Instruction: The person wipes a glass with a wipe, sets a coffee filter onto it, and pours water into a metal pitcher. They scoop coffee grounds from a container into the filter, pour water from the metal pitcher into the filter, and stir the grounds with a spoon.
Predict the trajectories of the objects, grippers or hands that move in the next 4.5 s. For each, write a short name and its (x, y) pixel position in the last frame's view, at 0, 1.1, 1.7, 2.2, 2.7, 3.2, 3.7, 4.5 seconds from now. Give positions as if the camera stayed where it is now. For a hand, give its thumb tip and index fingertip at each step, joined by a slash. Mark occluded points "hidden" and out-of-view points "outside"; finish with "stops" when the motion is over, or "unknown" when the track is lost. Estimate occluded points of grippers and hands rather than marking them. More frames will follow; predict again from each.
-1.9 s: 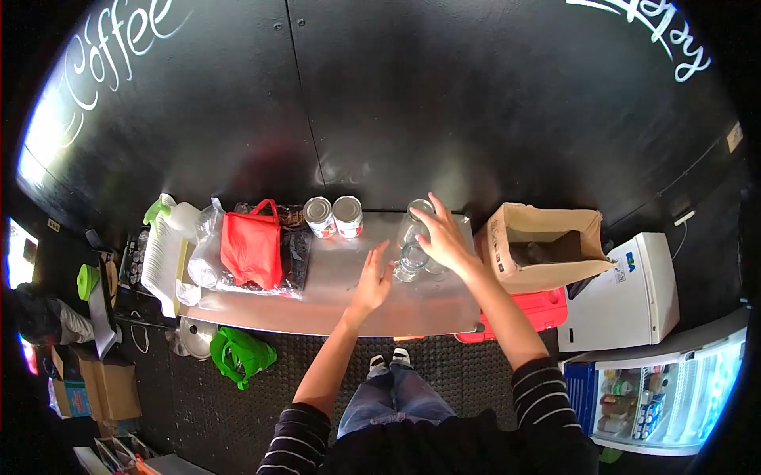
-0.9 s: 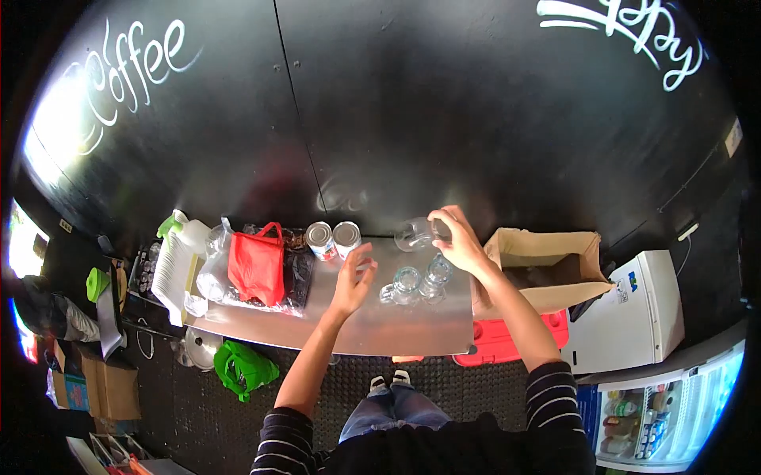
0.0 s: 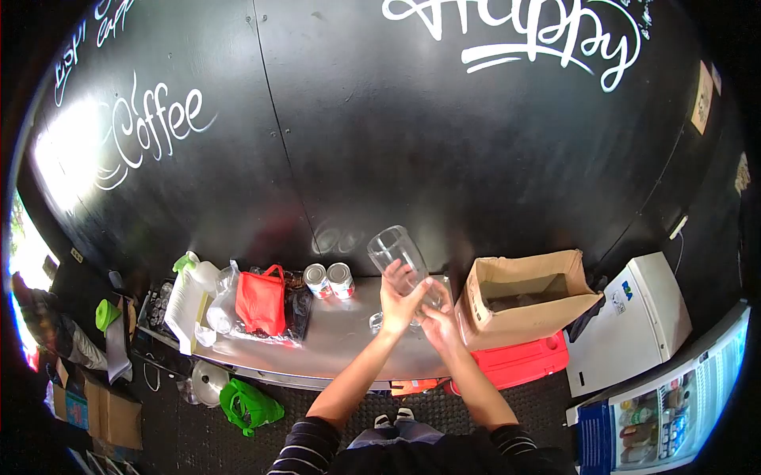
tall clear drinking glass: (401, 264) (526, 452) hidden hidden hidden hidden hidden hidden
left hand: (428, 281)/(399, 261) outside/(543, 447) unknown
right hand: (422, 307)/(433, 280) outside unknown

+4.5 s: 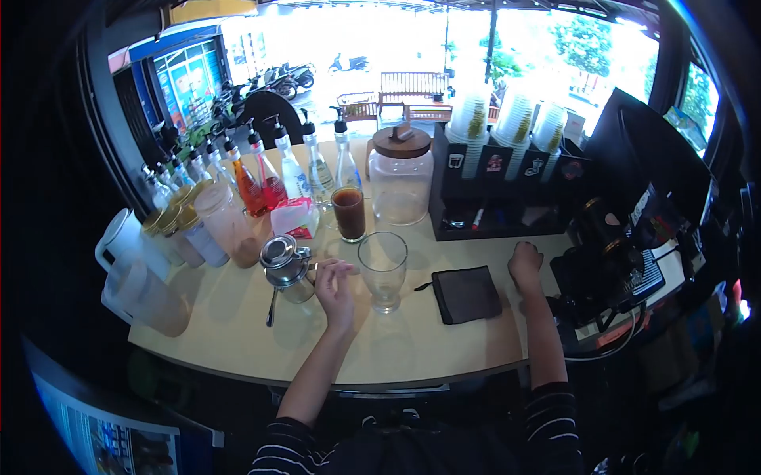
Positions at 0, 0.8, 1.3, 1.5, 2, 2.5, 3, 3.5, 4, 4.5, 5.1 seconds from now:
tall clear drinking glass: (384, 271) (388, 268) (401, 263) (398, 257) (388, 271) (396, 276) (390, 287) (388, 291) (371, 286) (384, 273) (367, 277)
small white wipe: hidden (382, 237) (413, 232) (415, 246) (401, 242) (435, 239) (436, 283) (405, 264) (425, 229) (432, 252) (444, 255)
left hand: (338, 265)/(346, 269) (402, 299)/(385, 275) (396, 285)/(373, 253) (383, 280)/(368, 249) (363, 285)/(369, 248) (373, 304)/(366, 266) (376, 318)/(363, 282) (379, 329)/(371, 294) (388, 319)/(376, 287) (401, 304)/(369, 272) (394, 292)/(362, 262)
right hand: (518, 256)/(520, 253) (387, 241)/(371, 235) (409, 229)/(413, 221) (417, 242)/(417, 226) (409, 259)/(398, 245) (438, 257)/(433, 246) (448, 279)/(440, 265) (422, 274)/(407, 250) (428, 235)/(432, 214) (435, 257)/(433, 247) (449, 265)/(451, 253)

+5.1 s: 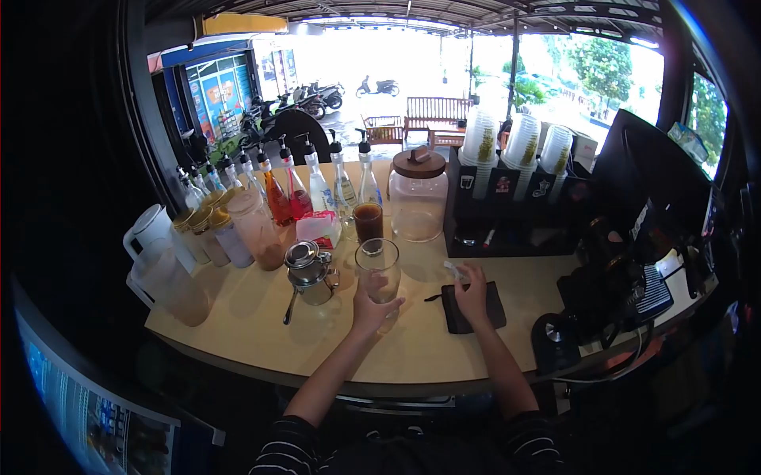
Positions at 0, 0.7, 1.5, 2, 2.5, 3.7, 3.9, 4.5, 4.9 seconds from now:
metal drip coffee filter: (306, 262) (306, 262) (305, 260) (339, 231) (383, 246) (381, 253) stops
round metal filter lid: (302, 253) (302, 253) (302, 253) (334, 216) (383, 232) (380, 239) (380, 239) (380, 238) (384, 220)
left hand: (404, 299)/(377, 270) (402, 307)/(376, 277) (322, 267)/(286, 248) (341, 246)/(317, 200) (372, 270)/(378, 206) (357, 266)/(358, 235) (382, 281)/(364, 243) (389, 283)/(366, 242) (389, 284)/(367, 233)
right hand: (457, 278)/(460, 267) (448, 287)/(450, 279) (449, 288)/(450, 282) (447, 288)/(449, 282) (448, 286)/(450, 281) (446, 289)/(448, 282) (447, 288)/(449, 281) (367, 259)/(368, 201) (371, 243)/(373, 189)

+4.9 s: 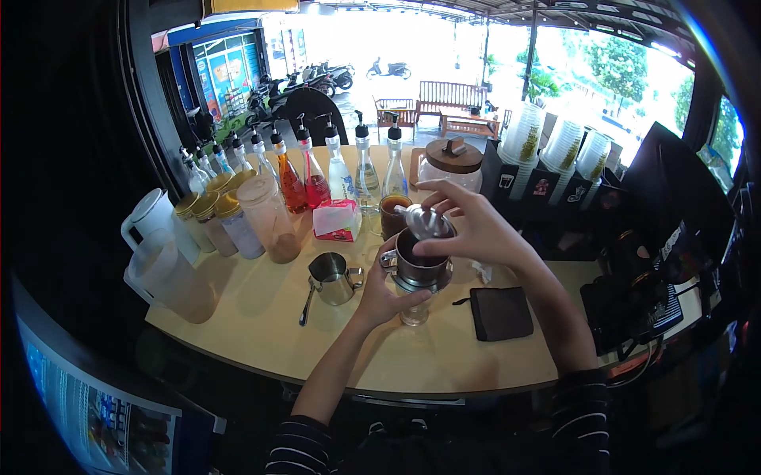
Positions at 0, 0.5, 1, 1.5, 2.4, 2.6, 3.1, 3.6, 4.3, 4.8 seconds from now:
round metal filter lid: (429, 223) (462, 266) (455, 284) stops
clear plastic container of coffee grounds: (270, 220) (270, 220) (270, 220) (270, 220) (270, 220) (270, 220) (270, 221) (269, 316) (263, 328) (258, 273)
round translucent plastic lid: (258, 189) (258, 189) (258, 189) (258, 189) (258, 189) (258, 189) (255, 190) (250, 311) (236, 331) (343, 326)
left hand: (430, 295)/(404, 234) (426, 294)/(394, 231) (435, 292)/(397, 213) (432, 283)/(397, 211) (302, 297)/(279, 278) (291, 276)/(266, 259) (282, 222)/(241, 212) (288, 332)/(230, 302) (281, 344)/(244, 292) (275, 280)/(232, 247)
right hand: (419, 253)/(420, 188) (468, 245)/(453, 254) (446, 270)/(454, 267) (454, 286)/(466, 261) (442, 339)/(444, 331) (381, 362)/(381, 355) (364, 356)/(363, 347) (247, 344)/(270, 288) (275, 328)/(215, 318) (356, 352)/(341, 297)

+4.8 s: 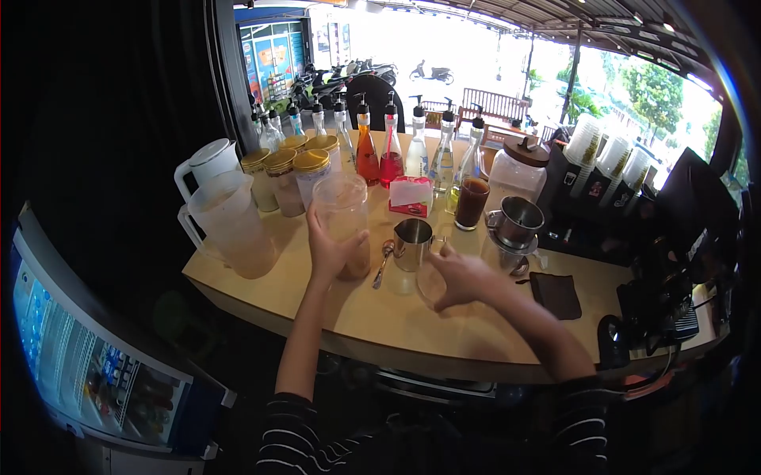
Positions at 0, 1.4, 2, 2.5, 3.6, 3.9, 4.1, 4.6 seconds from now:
clear plastic container of coffee grounds: (345, 226) (359, 209) stops
small steel pitcher: (413, 245) (411, 259) (330, 257) (285, 251) (288, 257) (299, 259) (305, 261) (310, 265)
large translucent plastic water jug: (233, 227) (233, 227) (233, 223) (238, 221) (246, 230) (252, 230) (254, 230) (259, 228)
left hand: (366, 233)/(321, 196) (379, 218)/(337, 189) (194, 222)/(196, 217) (193, 195)/(204, 186) (214, 202)/(220, 184) (221, 203)/(226, 185) (223, 203)/(227, 183) (230, 205)/(234, 183)
right hand: (441, 311)/(430, 257) (436, 255)/(439, 263) (358, 246)/(363, 256) (309, 246)/(314, 253) (312, 253)/(318, 261) (322, 254)/(328, 263) (329, 258)/(333, 263) (335, 261)/(339, 268)

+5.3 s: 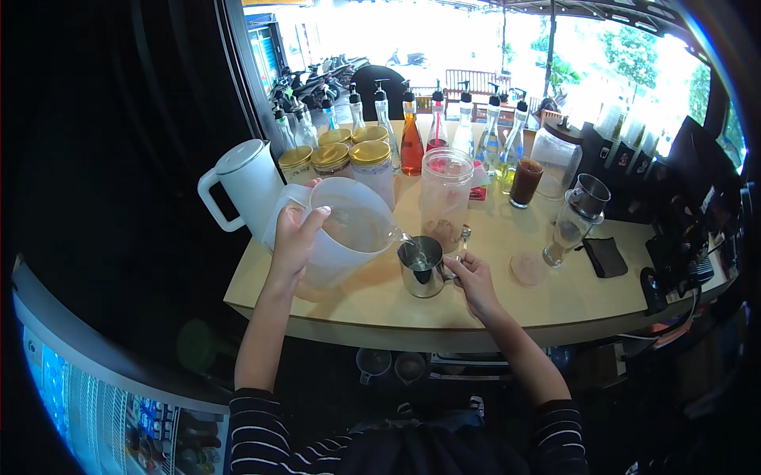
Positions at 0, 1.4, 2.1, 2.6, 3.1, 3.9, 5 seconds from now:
tall clear drinking glass: (567, 236) (567, 236) (567, 236) (567, 236) (563, 241) (549, 242) (545, 242)
metal drip coffee filter: (589, 198) (589, 198) (589, 198) (589, 198) (576, 199) (556, 200) (556, 186)
clear plastic container of coffee grounds: (445, 196) (445, 196) (445, 196) (445, 196) (445, 196) (445, 196) (432, 226)
small steel pitcher: (422, 266) (377, 240) (538, 273) (606, 270) (593, 243) (568, 230) hidden
right hand: (446, 258)/(447, 260) (406, 230)/(411, 236) (561, 266)/(563, 270) (621, 264)/(626, 269) (607, 242)/(611, 247) (583, 227)/(585, 232) (446, 229)/(428, 225)

